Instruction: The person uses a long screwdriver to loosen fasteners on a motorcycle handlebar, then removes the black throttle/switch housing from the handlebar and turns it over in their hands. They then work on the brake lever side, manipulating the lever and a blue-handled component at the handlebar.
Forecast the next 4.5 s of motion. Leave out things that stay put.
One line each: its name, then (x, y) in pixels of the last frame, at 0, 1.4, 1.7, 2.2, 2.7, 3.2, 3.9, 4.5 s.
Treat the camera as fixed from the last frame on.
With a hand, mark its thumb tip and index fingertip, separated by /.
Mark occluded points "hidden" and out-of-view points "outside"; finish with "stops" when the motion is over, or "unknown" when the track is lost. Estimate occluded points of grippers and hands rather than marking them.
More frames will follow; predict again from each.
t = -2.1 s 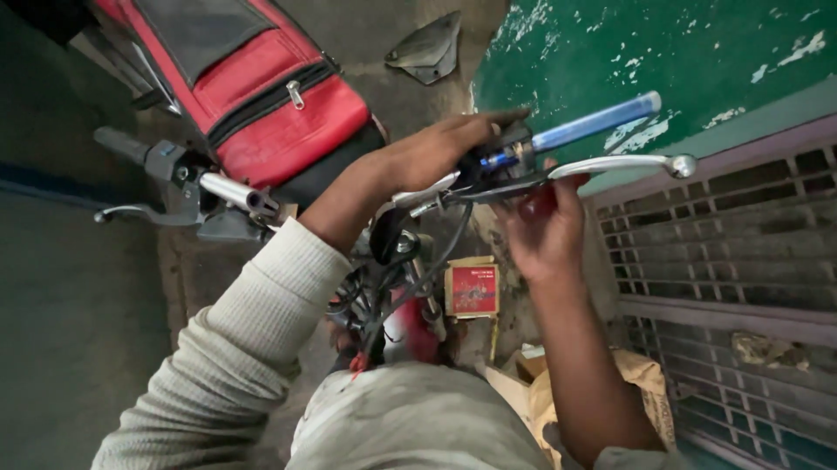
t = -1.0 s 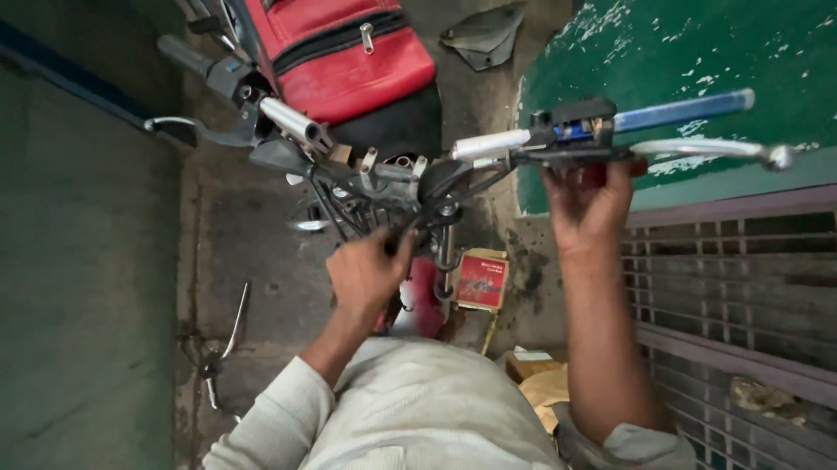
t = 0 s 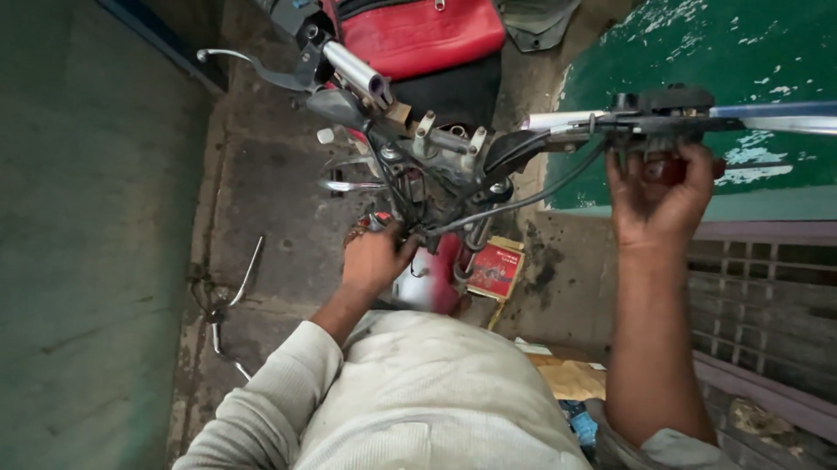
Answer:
red-handled screwdriver: (700, 168) (694, 161) (693, 161) (682, 162) (685, 163) (686, 165) (690, 169) (681, 169)
black cable with orange connector wires: (490, 213) (512, 212) (510, 211) (503, 214) (501, 214) (512, 223) (468, 205) (461, 176)
left hand: (415, 240)/(400, 234) (434, 249)/(419, 211) (433, 247)/(407, 206) (406, 250)/(393, 232) (336, 258)/(336, 256) (431, 302)/(420, 259) (388, 261)/(384, 230) (379, 229)/(390, 211)
right hand: (684, 145)/(675, 137) (697, 135)/(687, 114) (698, 132)/(688, 118) (687, 138)/(678, 150) (690, 136)/(681, 117) (692, 138)/(679, 140) (690, 144)/(679, 136) (683, 144)/(672, 142)

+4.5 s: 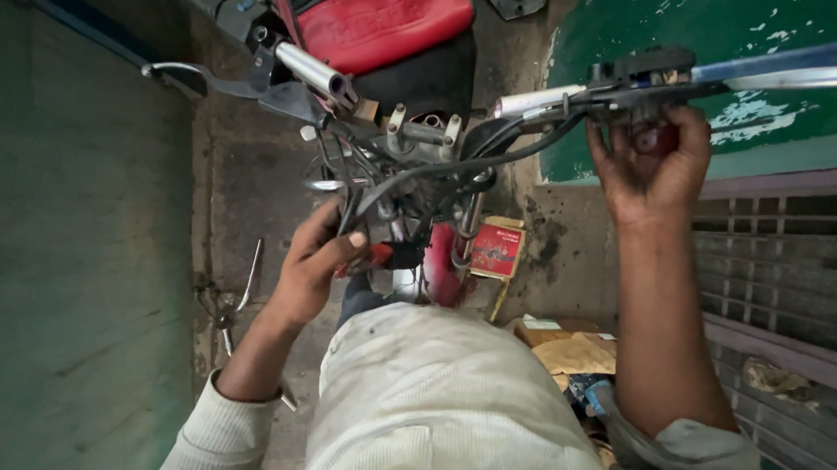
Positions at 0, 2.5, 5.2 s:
handlebar section with blue end and lever: (643, 89) hidden (751, 111)
black switch housing half: hidden outside (590, 267)
black cable with orange connector wires: (438, 170) hidden (593, 214)
left hand: (357, 238)/(367, 215) outside (619, 267)/(606, 234)
right hand: (672, 110)/(661, 108) (572, 55)/(557, 69) (578, 315)/(581, 287)

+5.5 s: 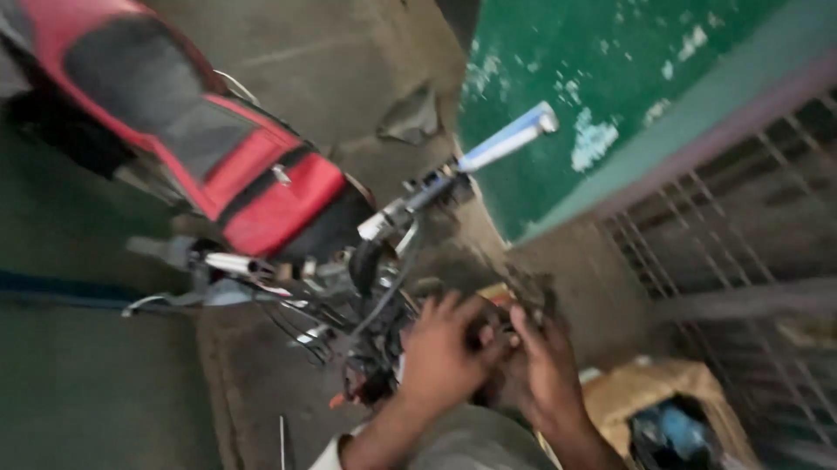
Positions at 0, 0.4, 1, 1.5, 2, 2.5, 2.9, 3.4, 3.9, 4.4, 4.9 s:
black switch housing half: (484, 337) (480, 347) (534, 363) (495, 359) (524, 353) (527, 354) (528, 354) (524, 350) (507, 368) (520, 364) (520, 367)
left hand: (501, 342)/(489, 323) (487, 336)/(487, 314) (500, 387)/(514, 334) (493, 382)/(500, 337) (509, 386)/(510, 345) (509, 388)/(505, 345) (509, 387)/(504, 343) (498, 382)/(507, 351) (503, 395)/(515, 364) (520, 398)/(517, 352) (516, 389)/(524, 346)
right hand: (520, 313)/(506, 305) (508, 351)/(496, 338) (567, 381)/(528, 336) (599, 352)/(574, 335) (592, 373)/(602, 355) (599, 380)/(607, 355) (606, 369)/(616, 342) (537, 396)/(535, 371) (533, 404)/(536, 370) (544, 384)/(544, 339) (560, 364)/(553, 345)

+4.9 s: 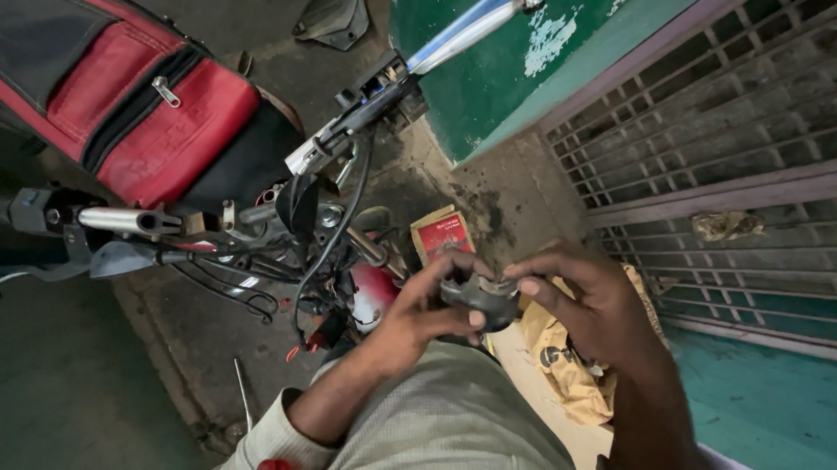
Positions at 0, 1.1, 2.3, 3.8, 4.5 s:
black switch housing half: (481, 299) (475, 233) (499, 240) (508, 252) (461, 197)
left hand: (478, 323)/(483, 276) (461, 266)/(451, 229) (472, 269)/(466, 254) (481, 280)/(478, 252) (447, 219)/(419, 191)
right hand: (523, 289)/(514, 271) (478, 266)/(496, 205) (492, 281)/(514, 213) (490, 297)/(513, 226) (449, 239)/(492, 171)

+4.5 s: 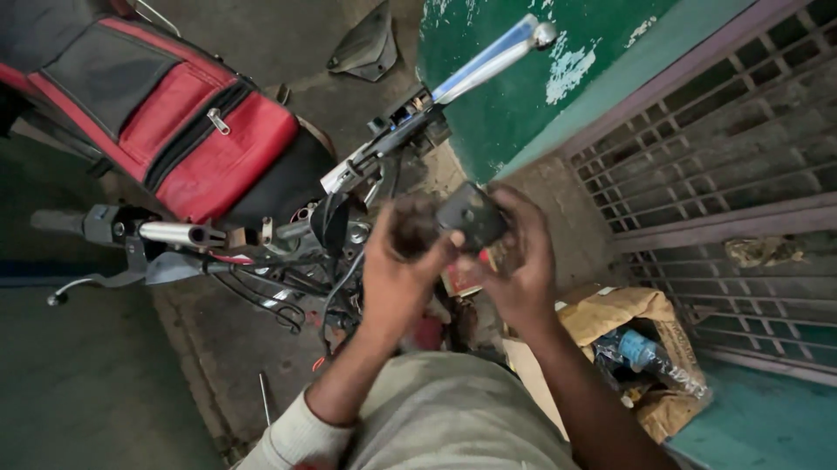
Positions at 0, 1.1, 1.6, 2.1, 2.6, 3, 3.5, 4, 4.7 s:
handlebar section with blue end and lever: (408, 121) (408, 121) (408, 121) (376, 114) (369, 116) (392, 118) (399, 120) (394, 120) (379, 114)
black switch housing half: (471, 217) (430, 191) (426, 186) (408, 156) (435, 157) (443, 138) (452, 139) (441, 138) (417, 131)
left hand: (457, 238)/(431, 212) (414, 221)/(391, 178) (400, 215)/(374, 172) (380, 184)/(339, 82) (393, 172)/(363, 101) (382, 165)/(354, 95) (379, 165)/(354, 98) (378, 170)/(352, 104) (379, 164)/(360, 92)
right hand: (460, 257)/(499, 192) (433, 224)/(443, 166) (421, 221)/(434, 155) (400, 186)/(432, 108) (428, 182)/(450, 111) (444, 177)/(457, 107) (445, 176)/(462, 115) (438, 172)/(469, 128) (413, 165)/(440, 115)

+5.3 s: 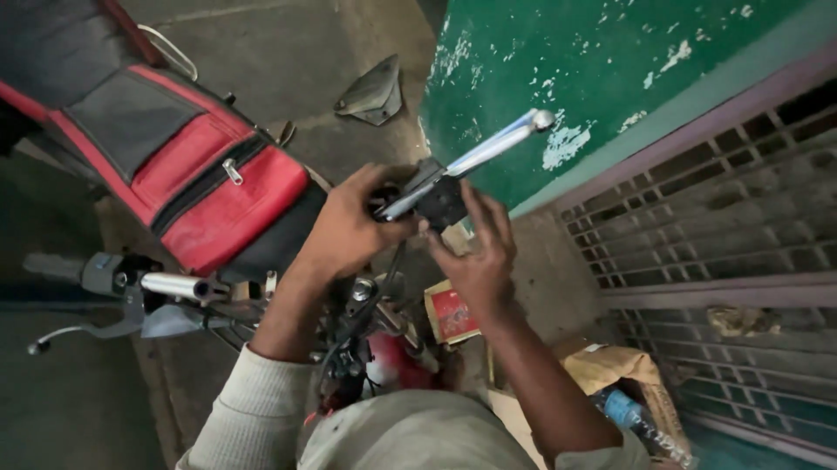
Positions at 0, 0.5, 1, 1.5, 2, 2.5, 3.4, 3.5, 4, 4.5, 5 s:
handlebar section with blue end and lever: (425, 187) (418, 202) (372, 221) (340, 239) (379, 244) (431, 231) (456, 231) stops
black switch housing half: (445, 202) (440, 227) (410, 243) (387, 269) (410, 279) (440, 248) (465, 244) (466, 240) (466, 239) stops
left hand: (422, 230)/(411, 172) (423, 209)/(418, 171) (372, 243)/(371, 189) (324, 276)/(322, 213) (367, 255)/(364, 202) (413, 200)/(431, 191) (434, 206)/(450, 198) stops
right hand: (429, 230)/(464, 182) (426, 243)/(455, 203) (408, 259)/(410, 211) (370, 291)/(391, 228) (385, 295)/(431, 244) (436, 276)/(477, 234) (451, 271)/(489, 232) (453, 271)/(490, 232) (455, 270)/(489, 237) (464, 269)/(492, 236) (456, 272)/(488, 228)

